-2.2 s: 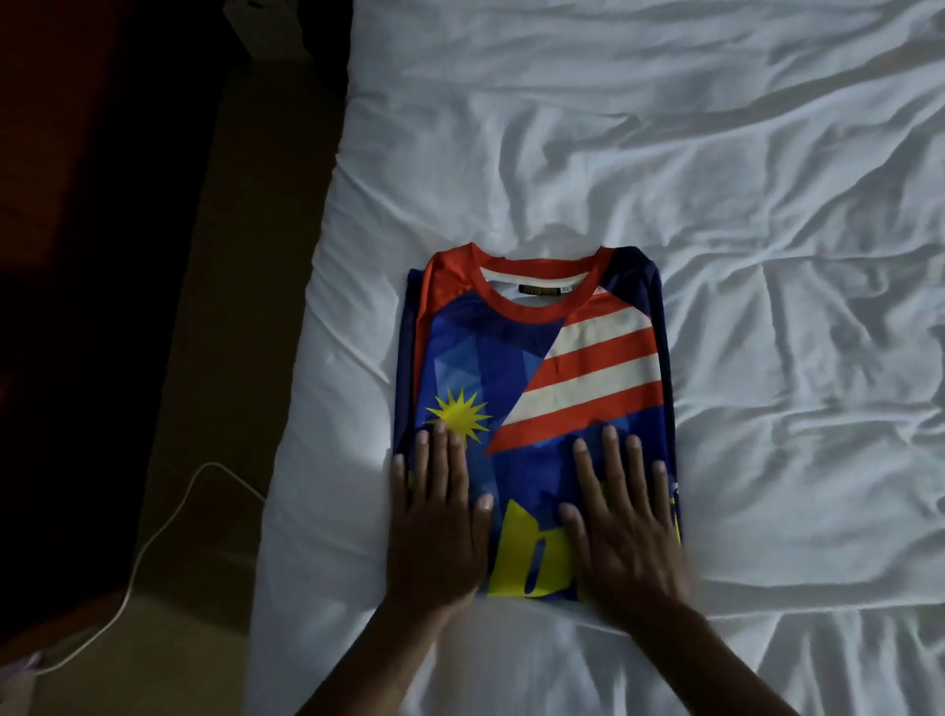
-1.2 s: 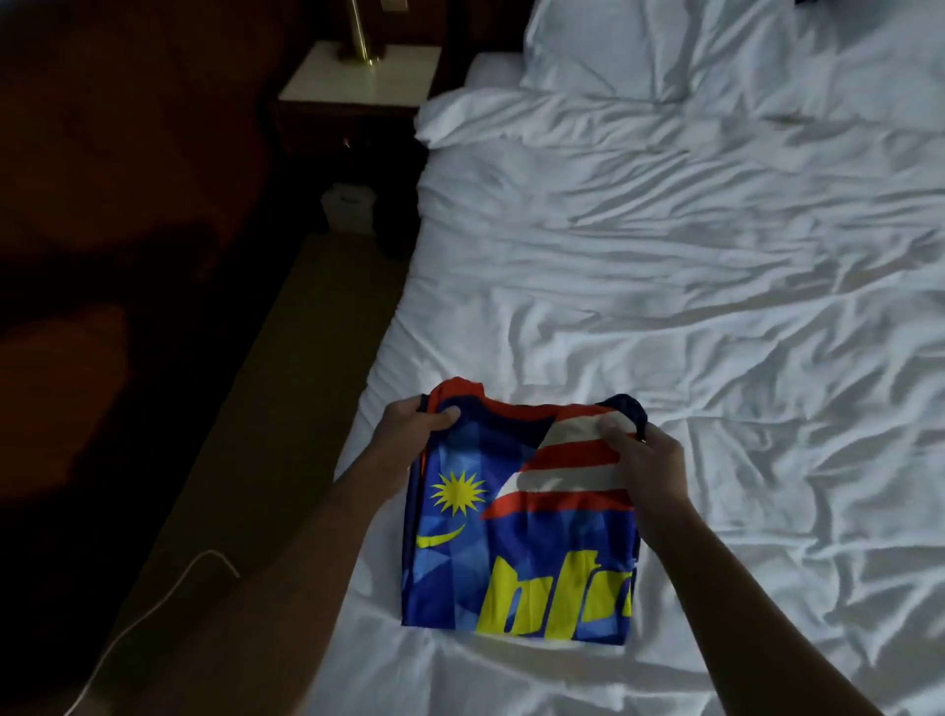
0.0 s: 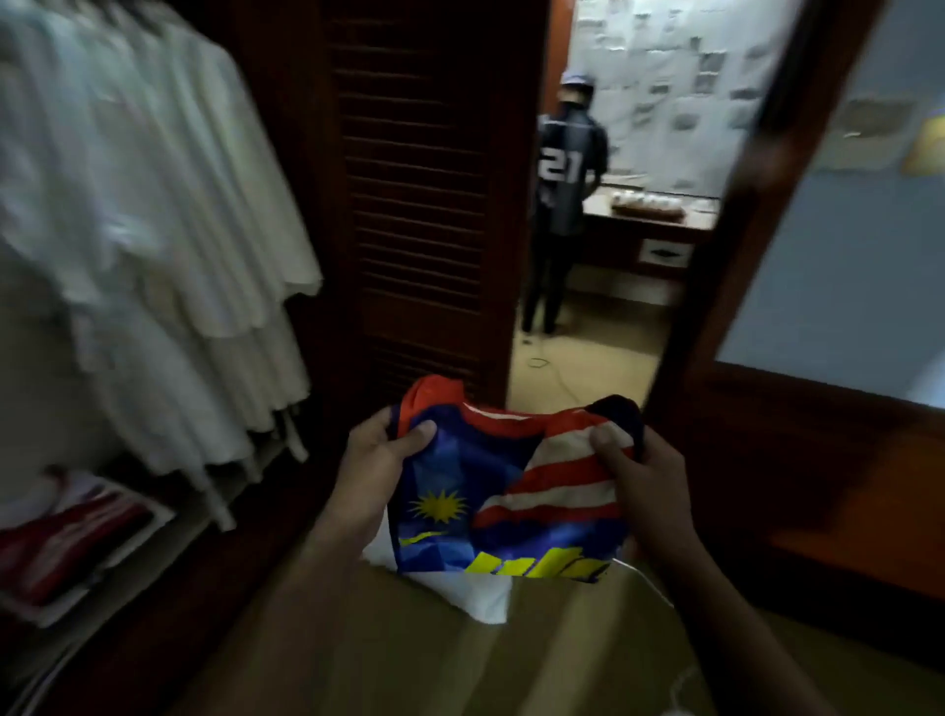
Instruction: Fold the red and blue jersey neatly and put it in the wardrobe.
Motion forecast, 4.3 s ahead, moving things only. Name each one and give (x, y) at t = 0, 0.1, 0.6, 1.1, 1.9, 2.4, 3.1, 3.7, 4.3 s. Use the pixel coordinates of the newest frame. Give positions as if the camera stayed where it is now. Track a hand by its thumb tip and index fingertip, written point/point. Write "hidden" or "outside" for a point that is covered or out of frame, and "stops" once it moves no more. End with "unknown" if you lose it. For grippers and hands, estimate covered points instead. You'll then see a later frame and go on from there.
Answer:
red and blue jersey: (511, 492) (409, 478) (96, 461) (39, 480) (64, 531) (71, 539) (72, 536) (71, 528) (71, 528)
left hand: (433, 430)/(431, 423) (325, 428)/(327, 422) outside outside outside outside outside (62, 526)/(40, 523) (42, 495)/(21, 497)
right hand: (593, 433)/(595, 440) (473, 404)/(478, 411) (134, 383)/(133, 384) (66, 414)/(67, 415) (55, 462)/(54, 456) (52, 465)/(68, 464) (60, 465)/(64, 450) (66, 516)/(60, 507) (90, 475)/(93, 466)

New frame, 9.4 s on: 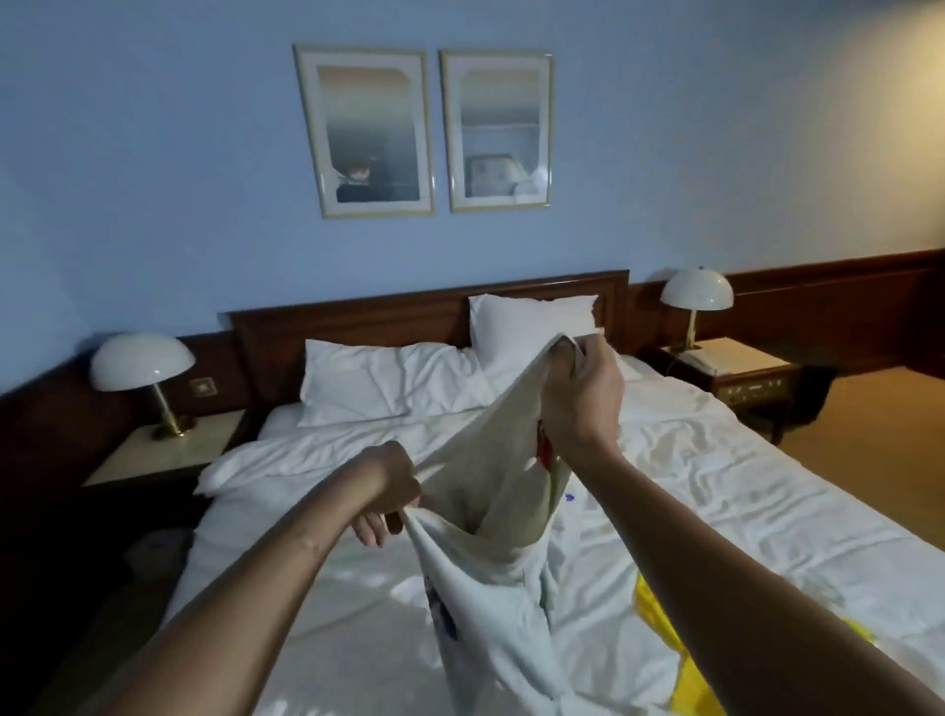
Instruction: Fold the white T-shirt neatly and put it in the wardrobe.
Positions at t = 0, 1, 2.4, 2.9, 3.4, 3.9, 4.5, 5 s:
white long-sleeved T-shirt: (495, 568) (305, 593) (330, 587) (323, 570) (252, 628) outside outside outside
left hand: (411, 500)/(399, 512) (182, 471)/(195, 478) (219, 516)/(207, 528) (148, 448)/(160, 452) (86, 481)/(110, 482) outside (59, 591)/(72, 601) (225, 584)/(220, 599)
right hand: (570, 341)/(563, 356) (391, 418)/(389, 423) (441, 404)/(440, 426) (395, 438)/(410, 424) (447, 467)/(438, 483) (446, 545)/(473, 603) (413, 508)/(432, 529) (429, 550)/(432, 563)

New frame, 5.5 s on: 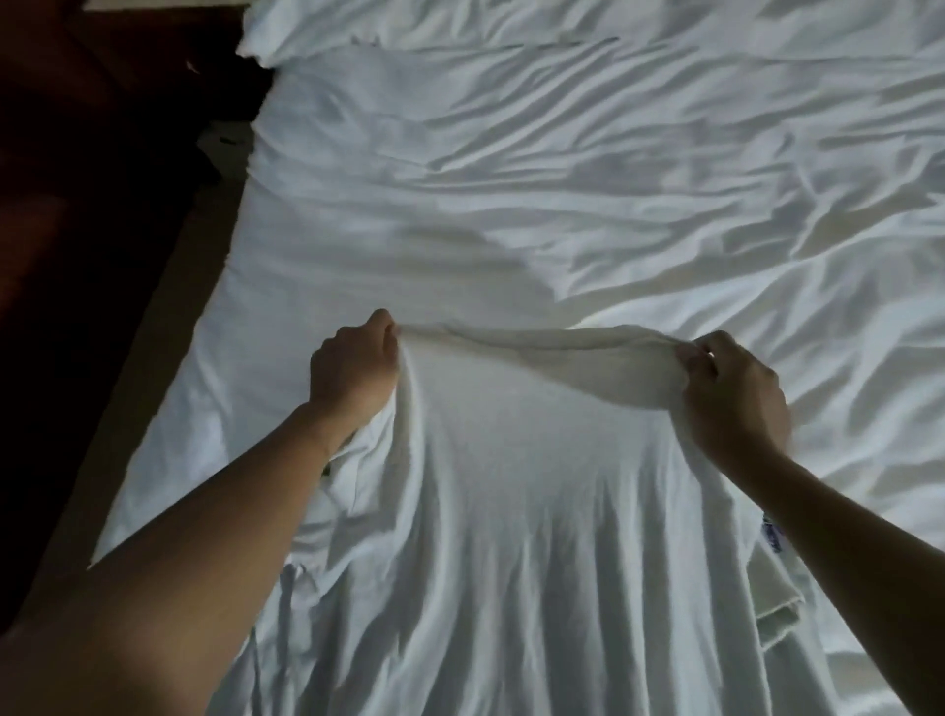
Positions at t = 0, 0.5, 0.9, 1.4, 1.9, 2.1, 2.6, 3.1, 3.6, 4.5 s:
white long-sleeved T-shirt: (532, 576) (500, 615) (537, 629) (514, 639) (505, 629) (515, 667) (498, 696) (476, 676) (492, 595) (502, 545)
left hand: (384, 326)/(382, 338) (561, 426)/(570, 399) (644, 432)/(645, 393) (645, 436)/(644, 391) (647, 427)/(643, 385) (732, 509)/(721, 481) (770, 587)/(796, 527) (897, 589)/(900, 600) outside outside
right hand: (699, 344)/(695, 363) (648, 369)/(658, 385) (684, 438)/(688, 451) (746, 535)/(781, 551) (865, 662)/(838, 659) (925, 688)/(880, 675) outside outside outside outside

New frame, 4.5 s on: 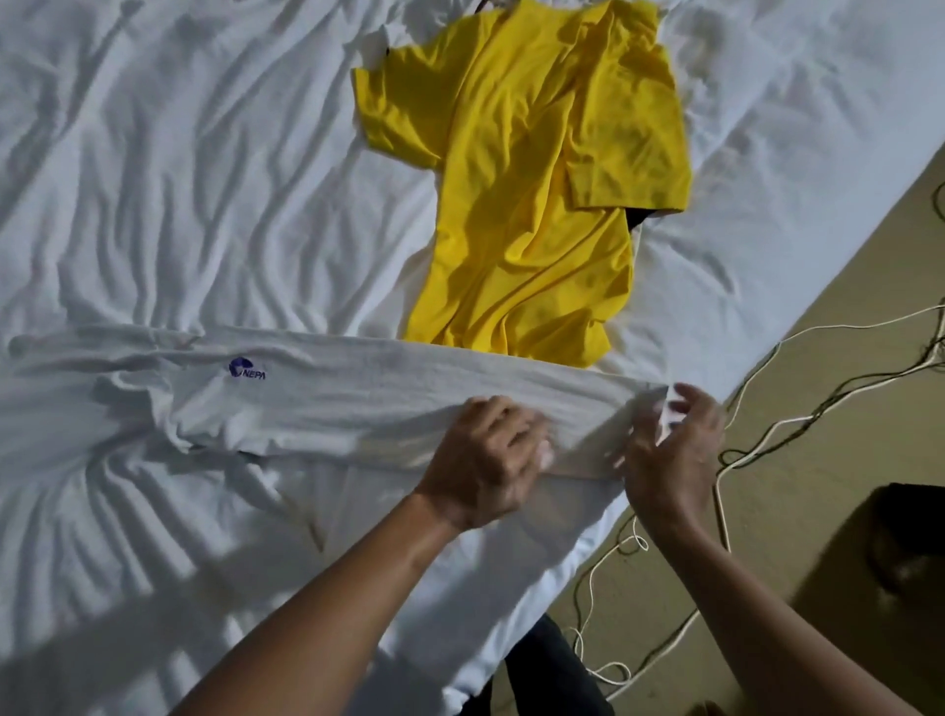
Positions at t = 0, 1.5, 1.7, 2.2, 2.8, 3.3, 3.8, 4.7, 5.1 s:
white long-sleeved T-shirt: (74, 554) (235, 511) (217, 535) (157, 547) (118, 558) (54, 600) (48, 592) (48, 592) (39, 603)
left hand: (540, 435)/(534, 435) outside outside outside outside outside outside outside outside
right hand: (657, 402)/(667, 392) outside outside outside outside outside outside outside outside

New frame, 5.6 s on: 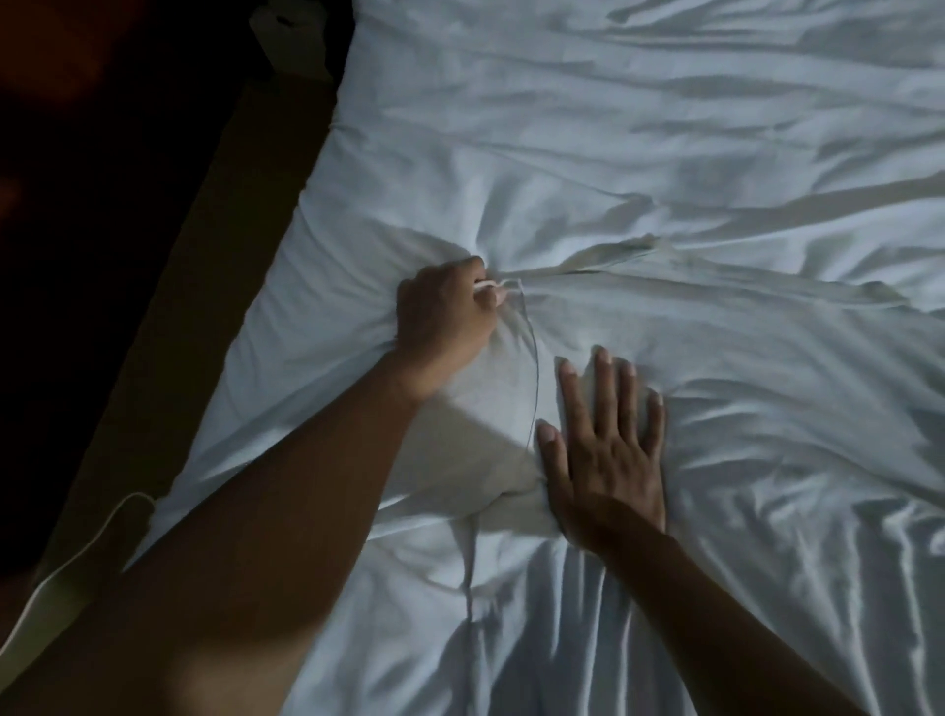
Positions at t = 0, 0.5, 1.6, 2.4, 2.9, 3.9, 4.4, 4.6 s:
white long-sleeved T-shirt: (701, 546) (742, 650) outside outside outside (730, 666) (740, 662) (757, 673)
left hand: (496, 290)/(477, 298) (519, 609)/(458, 616) outside outside outside outside outside outside
right hand: (553, 425)/(575, 364) (556, 443)/(574, 380) outside outside outside outside outside outside

